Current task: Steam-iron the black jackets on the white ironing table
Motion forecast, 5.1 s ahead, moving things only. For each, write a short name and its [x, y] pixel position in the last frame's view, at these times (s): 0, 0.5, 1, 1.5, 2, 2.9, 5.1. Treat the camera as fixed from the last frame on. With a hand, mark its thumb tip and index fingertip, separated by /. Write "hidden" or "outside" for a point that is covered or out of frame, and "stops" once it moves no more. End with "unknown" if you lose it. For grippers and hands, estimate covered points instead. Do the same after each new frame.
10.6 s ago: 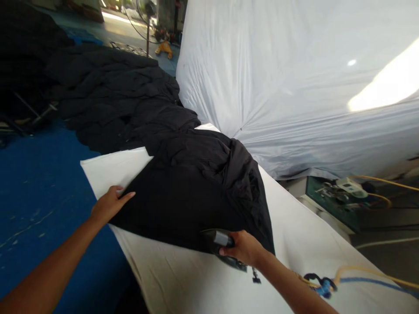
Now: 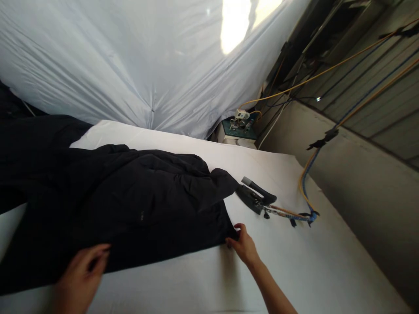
steam iron with grey handle: [254, 196] [254, 196] [254, 196] [254, 196] [254, 196] [256, 232] [196, 266]
black jacket with small logo: [124, 209] [133, 208] [134, 211] [140, 208] [141, 207] [130, 211] [135, 210]
left hand: [112, 251]/[112, 244] [198, 247]/[210, 238] [201, 236]/[210, 222] [217, 237]/[227, 223] [215, 239]/[228, 229] [203, 236]/[220, 229] [7, 281]/[2, 282]
right hand: [230, 237]/[234, 228] [233, 233]/[224, 230] [229, 208]/[228, 207] [235, 228]/[236, 233] [237, 232]/[231, 232] [258, 230]/[262, 228] [191, 269]/[196, 256]

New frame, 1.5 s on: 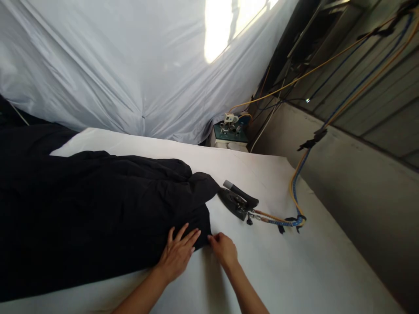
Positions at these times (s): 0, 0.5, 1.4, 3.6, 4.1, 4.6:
steam iron with grey handle: [236, 201] [236, 201] [230, 240] [159, 281] [134, 286] [96, 295]
black jacket with small logo: [105, 216] [106, 215] [94, 220] [104, 218] [106, 218] [97, 222]
left hand: [190, 246]/[201, 231] [189, 249]/[202, 238] [175, 245]/[194, 237] outside outside outside
right hand: [213, 236]/[215, 242] [215, 240]/[209, 240] [230, 237]/[236, 235] [150, 285]/[161, 269] [119, 294]/[135, 276] [70, 310]/[102, 278]

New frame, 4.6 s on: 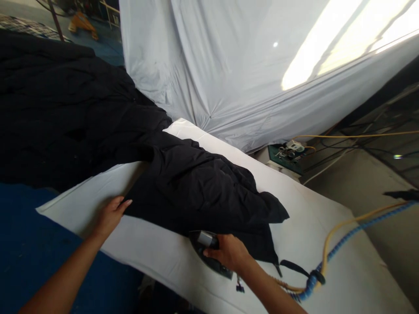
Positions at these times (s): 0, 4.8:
steam iron with grey handle: [211, 252] [324, 262]
right hand: [207, 254]/[213, 241] [279, 265]/[278, 263]

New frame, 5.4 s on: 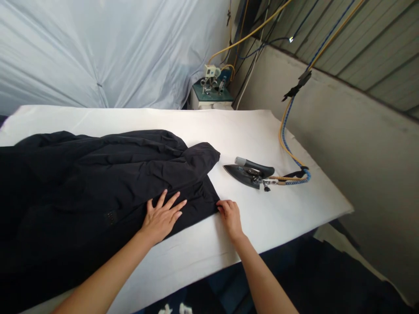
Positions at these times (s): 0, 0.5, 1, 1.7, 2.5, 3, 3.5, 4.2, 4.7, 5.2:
steam iron with grey handle: [247, 174] [247, 174] [247, 174] [245, 181] [186, 241] [201, 231] [192, 246] [143, 264] [118, 274] [74, 299]
black jacket with small logo: [98, 201] [101, 199] [103, 198] [80, 208] [71, 212] [82, 210] [72, 216] [63, 220] [57, 224] [62, 222]
left hand: [178, 211]/[186, 201] [170, 193]/[167, 198] [183, 221]/[195, 207] [140, 223]/[138, 211] [130, 223]/[133, 220] unknown
right hand: [221, 206]/[216, 204] [221, 208]/[214, 198] [227, 205]/[219, 197] [237, 178]/[242, 176] [178, 253]/[186, 234] [199, 241]/[201, 228] [182, 250]/[188, 236] [121, 282]/[140, 245] [90, 298]/[117, 263] outside/[79, 283]

